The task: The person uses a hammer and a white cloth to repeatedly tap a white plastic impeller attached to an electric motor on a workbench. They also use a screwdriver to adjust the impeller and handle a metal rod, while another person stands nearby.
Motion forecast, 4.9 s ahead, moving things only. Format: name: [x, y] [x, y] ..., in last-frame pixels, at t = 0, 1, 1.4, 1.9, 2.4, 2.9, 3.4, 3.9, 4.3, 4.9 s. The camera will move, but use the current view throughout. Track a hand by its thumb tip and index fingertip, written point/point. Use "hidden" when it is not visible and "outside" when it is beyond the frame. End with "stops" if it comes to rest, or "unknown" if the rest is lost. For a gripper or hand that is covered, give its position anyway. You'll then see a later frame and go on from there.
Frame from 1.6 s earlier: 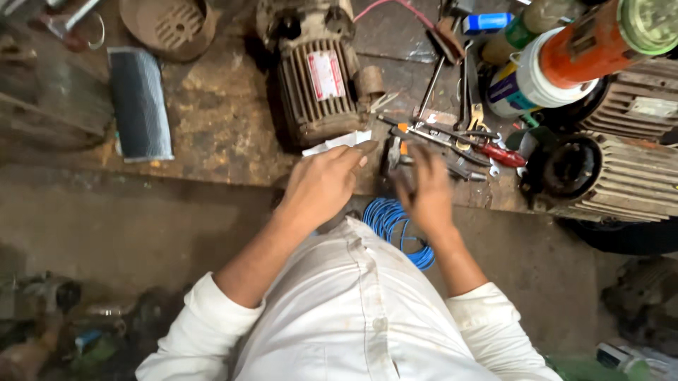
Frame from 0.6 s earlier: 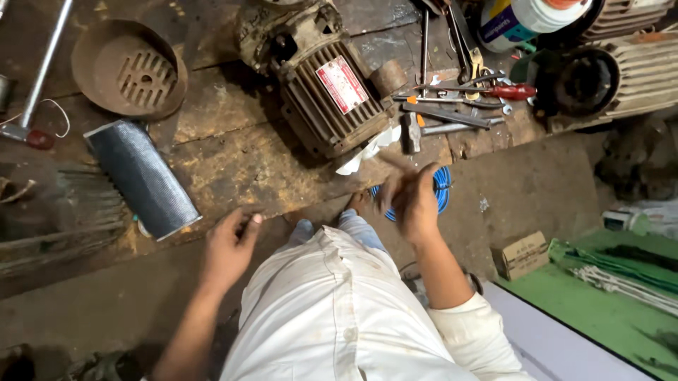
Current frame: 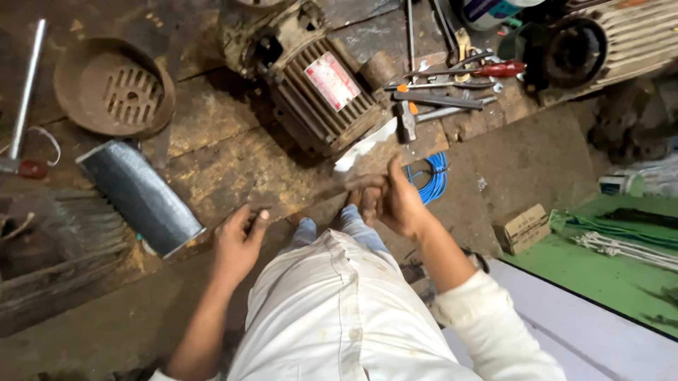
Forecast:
rusty round metal fan cover: [114, 88] [114, 88] [114, 88] [114, 88] [114, 88] [114, 88] [114, 88] [114, 88] [114, 88] [200, 88]
white plastic impeller: [367, 145] [363, 144] [353, 154] [362, 148] stops
left hand: [265, 211]/[261, 210] [367, 163]/[358, 138] [360, 163]/[358, 144] [364, 167]/[352, 142] [357, 146]/[351, 138] [359, 163]/[347, 140] [313, 202]/[290, 188] [264, 217]/[246, 203] [200, 161]/[167, 144] [205, 172]/[186, 164]
right hand: [387, 160]/[368, 157] [367, 162]/[377, 125] [365, 157]/[368, 129] [367, 158]/[363, 131] [372, 149]/[363, 131] [367, 152]/[363, 128] [370, 160]/[376, 127] [381, 162]/[391, 129] [373, 175]/[372, 161] [417, 195]/[417, 170]

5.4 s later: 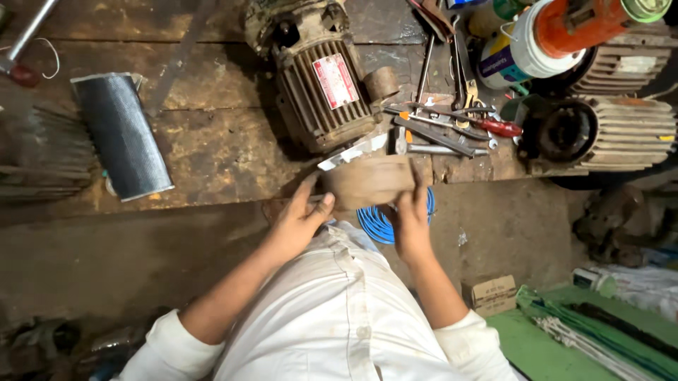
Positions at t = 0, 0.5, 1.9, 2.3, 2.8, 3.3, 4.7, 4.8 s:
rusty round metal fan cover: [368, 181] [345, 148] [341, 138] [343, 138] [341, 141] [341, 144] [348, 151] [348, 151]
left hand: [330, 199]/[315, 176] [324, 170]/[291, 144] [315, 134]/[296, 129] [323, 132]/[306, 125] [322, 139]/[293, 135] [315, 146]/[294, 138] [214, 156]/[206, 152] [203, 146]/[195, 142]
right hand: [406, 192]/[408, 166] [380, 152]/[381, 122] [358, 149]/[368, 115] [358, 151]/[369, 113] [357, 156]/[368, 117] [354, 161]/[368, 118] [400, 160]/[415, 127] [399, 161]/[411, 132]

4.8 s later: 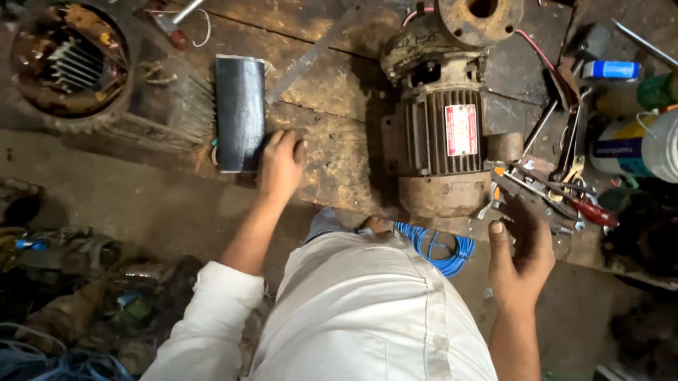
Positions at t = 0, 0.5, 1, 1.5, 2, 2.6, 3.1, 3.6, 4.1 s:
small metal screw: hidden hidden hidden hidden [388, 228] [481, 227] [481, 181] [479, 178] [484, 176]
left hand: [305, 144]/[299, 138] [309, 129]/[305, 124] [330, 146]/[326, 139] [365, 206]/[358, 193] [380, 230]/[377, 209] [372, 188]/[367, 171] [461, 228]/[463, 174] [459, 222]/[457, 175] [454, 222]/[454, 174]
right hand: [496, 224]/[519, 200] [474, 223]/[481, 212] [467, 224]/[470, 214] [410, 224]/[414, 213] [404, 233]/[405, 227] [488, 236]/[496, 228] [486, 190]/[488, 184] [487, 186]/[489, 175] [487, 182]/[499, 178]

